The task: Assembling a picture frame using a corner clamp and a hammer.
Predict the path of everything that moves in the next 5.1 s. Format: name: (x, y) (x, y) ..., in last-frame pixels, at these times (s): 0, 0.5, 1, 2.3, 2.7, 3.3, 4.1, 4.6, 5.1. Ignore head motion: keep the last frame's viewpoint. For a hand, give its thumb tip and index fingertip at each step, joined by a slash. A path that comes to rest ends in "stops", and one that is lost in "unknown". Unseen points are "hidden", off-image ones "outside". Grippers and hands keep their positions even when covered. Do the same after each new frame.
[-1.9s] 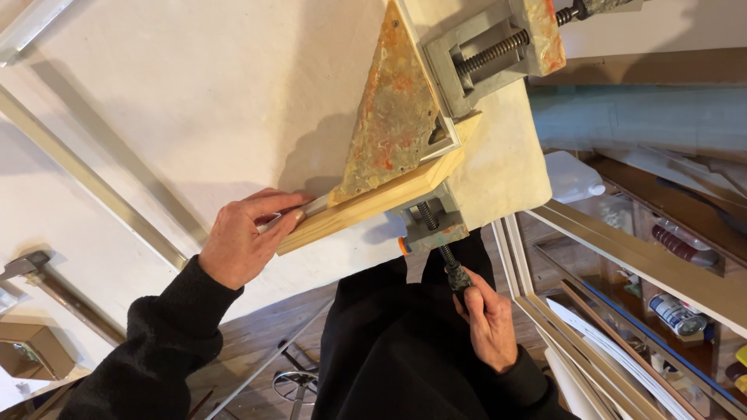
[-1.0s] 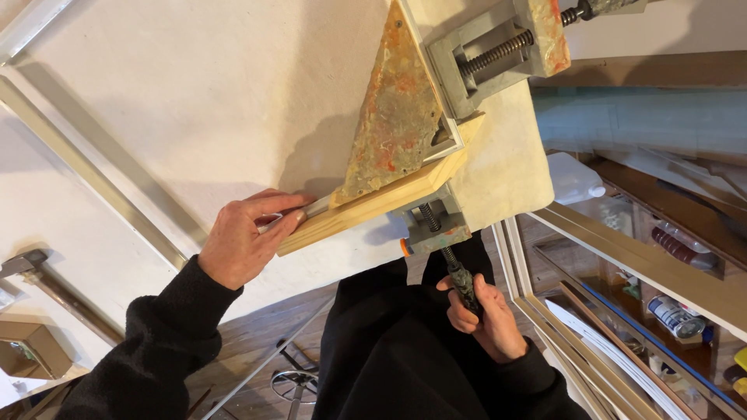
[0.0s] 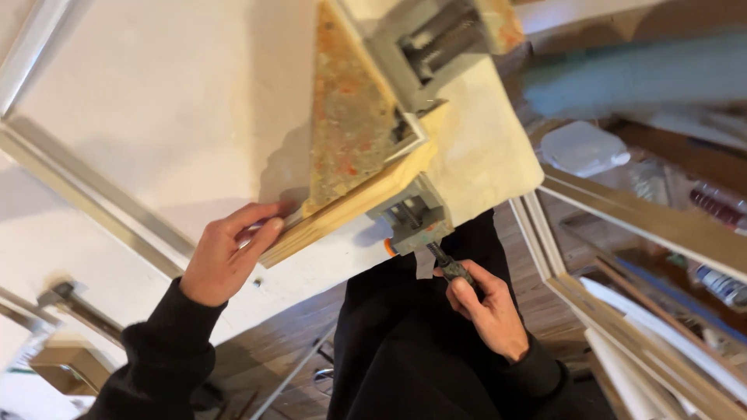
silver picture frame: (292, 218) (253, 245) stops
dark clamp screw handle: (456, 273) (467, 274) (465, 272) (460, 276) (459, 270) (452, 306) (468, 287) stops
dark clamp screw handle: outside outside outside outside outside outside (644, 3) outside (647, 12)
left hand: (275, 225)/(286, 209) (323, 213)/(309, 186) (403, 181)/(410, 138) (415, 198)/(400, 151) (408, 189)/(393, 145) (467, 328)/(452, 302) (502, 272)/(501, 298) (501, 272)/(502, 291) (502, 270)/(495, 297)
right hand: (456, 279)/(439, 275) (450, 280)/(452, 257) (453, 277)/(456, 258) (450, 279)/(463, 286) (459, 267)/(464, 293) (603, 70)/outside (622, 39)/(620, 7) (652, 42)/(642, 42) (621, 45)/(620, 17)

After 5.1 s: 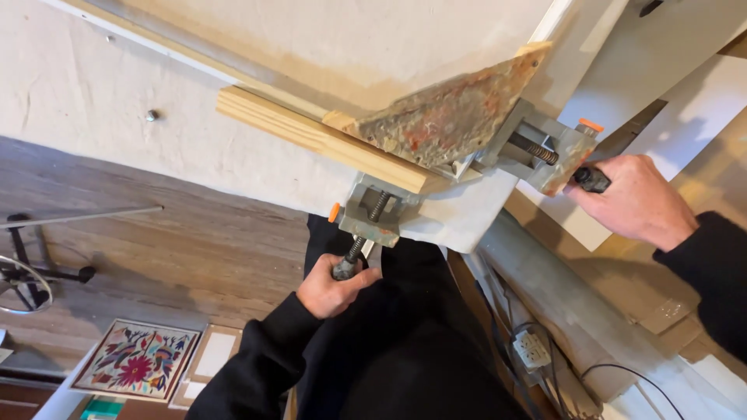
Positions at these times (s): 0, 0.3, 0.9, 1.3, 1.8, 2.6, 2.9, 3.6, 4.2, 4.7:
dark clamp screw handle: (344, 268) (343, 268) (342, 264) (347, 259) (337, 261) (324, 257) (336, 239) stops
dark clamp screw handle: (592, 178) (588, 174) (586, 170) (587, 168) (610, 112) stops
small stack of metal V-nails: (152, 115) (152, 115) (152, 115) (152, 115) (152, 115) (152, 115) (152, 115) (95, 113) (41, 248) (127, 245)
left hand: (374, 272)/(352, 289) (364, 272)/(361, 278) (356, 260)/(350, 270) (372, 259)/(359, 266) (363, 255)/(357, 258) (349, 282)/(344, 256) (241, 226)/(238, 199) (157, 117)/(151, 107) (120, 244)/(132, 222) (176, 241)/(197, 229)
right hand: (567, 184)/(574, 167) (557, 186)/(577, 190) (557, 190)/(565, 194) (567, 199)/(578, 193) (452, 207)/(451, 159) (403, 215)/(531, 159) (422, 256)/(447, 246) (170, 232)/(171, 218) (111, 250)/(55, 232) (164, 261)/(134, 238)

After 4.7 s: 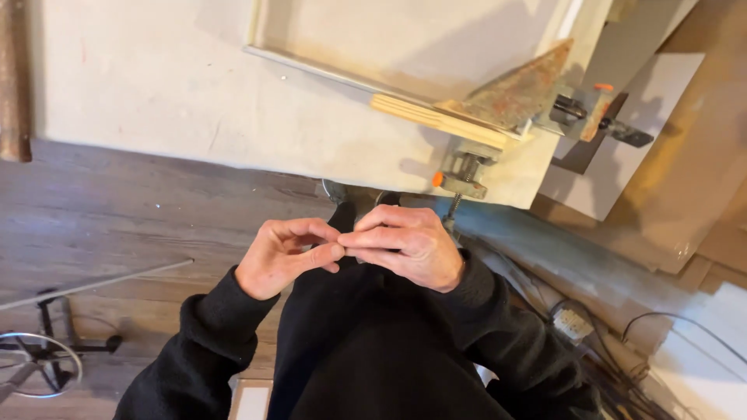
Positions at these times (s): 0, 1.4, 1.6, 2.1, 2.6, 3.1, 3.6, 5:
wooden-handled hammer: (13, 76) (13, 76) (13, 76) (13, 76) outside (213, 35) (632, 86) (547, 76)
small stack of metal V-nails: (341, 241) (285, 138) (275, 133) stops
single metal V-nail: hidden (347, 188) (268, 192) (153, 270) (109, 336) (254, 224) (512, 128) (496, 122)
left hand: (336, 251)/(345, 241) (269, 155)/(271, 125) (260, 202)/(251, 181) (152, 280)/(150, 272) (111, 344)/(105, 338) (250, 235)/(247, 225) (505, 139)/(508, 134) (490, 135)/(496, 124)
right hand: (354, 256)/(343, 237) (357, 189)/(351, 184) (284, 192)/(279, 186) (152, 267)/(150, 258) (2, 156)/(10, 182) (289, 146)/(284, 150) (542, 146)/(561, 140) (499, 124)/(529, 124)

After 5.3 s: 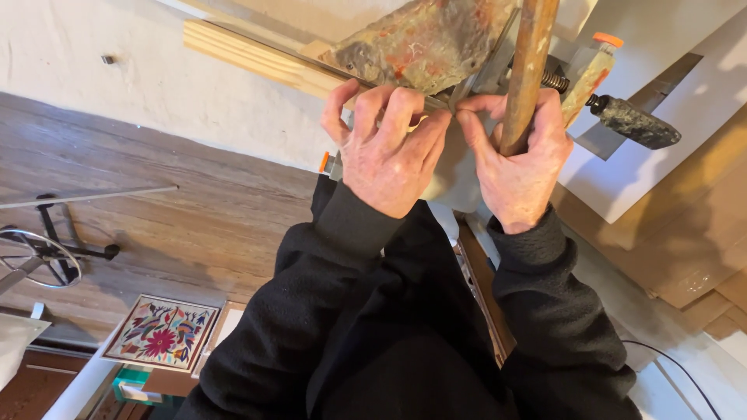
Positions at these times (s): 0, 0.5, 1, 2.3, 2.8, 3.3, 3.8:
wooden-handled hammer: (531, 52) (681, 182) (516, 230) (484, 217) (498, 221) stops
left hand: (439, 125)/(440, 111) (446, 124)/(443, 123) (443, 129)/(437, 130) (443, 133)/(437, 120) (440, 128)/(432, 128) stops
right hand: (468, 106)/(507, 115) (563, 229)/(587, 200) (508, 296)/(539, 259) (489, 283)/(516, 244) stops

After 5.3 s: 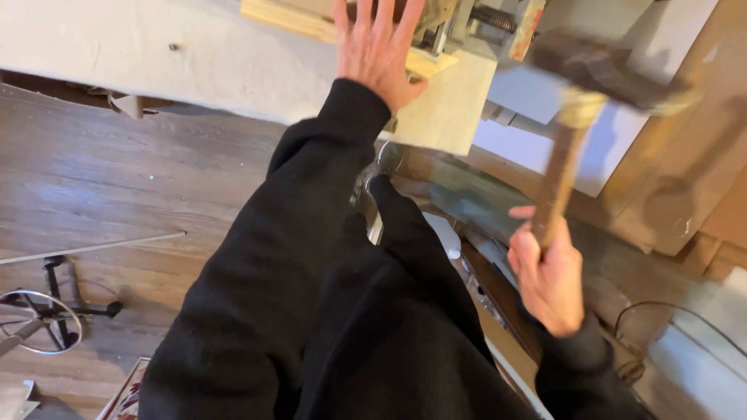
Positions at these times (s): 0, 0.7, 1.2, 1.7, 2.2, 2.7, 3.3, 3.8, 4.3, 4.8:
wooden-handled hammer: (568, 140) (483, 111) (504, 111) (480, 97) (519, 108) (475, 88) (463, 106) (543, 93) (70, 30) outside
left hand: (425, 74)/outside (418, 71)/outside (419, 66)/outside (415, 66)/outside (416, 62)/outside (414, 60)/outside (413, 63)/outside (409, 91)/outside (249, 222)/(252, 219) (314, 210)/(302, 178)
right hand: (530, 235)/(535, 210) (487, 193)/(490, 184) (498, 194)/(499, 185) (485, 188)/(489, 183) (500, 192)/(501, 178) (483, 182)/(487, 175) (492, 179)/(497, 174) (538, 188)/(528, 179) (145, 104)/(140, 58) (265, 115)/(246, 83)

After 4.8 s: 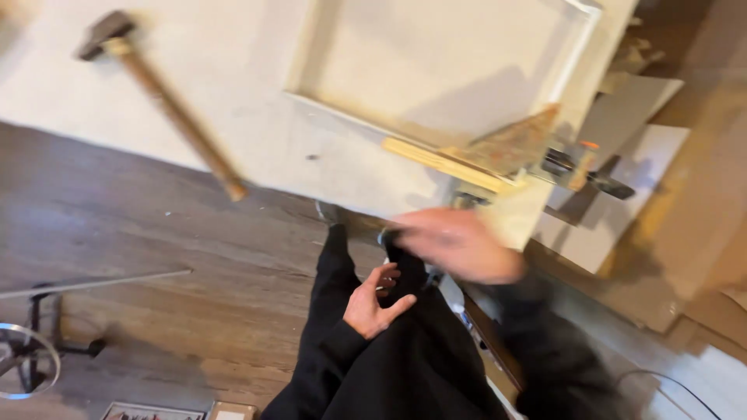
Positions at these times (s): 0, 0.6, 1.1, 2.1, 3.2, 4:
dark clamp screw handle: (432, 280) (427, 265) (429, 269) (426, 289) (423, 290) hidden
dark clamp screw handle: (612, 187) (582, 175) (580, 164) (616, 170) (602, 175) (619, 161)
left hand: (411, 298)/(395, 266) (441, 257)/(431, 269) (445, 273)/(436, 284) (413, 279)/(434, 292) (420, 285)/(437, 293) (501, 177)/(483, 121)
right hand: (416, 240)/(401, 214) (569, 186)/(583, 193) (579, 168)/(582, 162) (612, 183)/(616, 167) (607, 187)/(624, 183) (634, 143)/(629, 138)

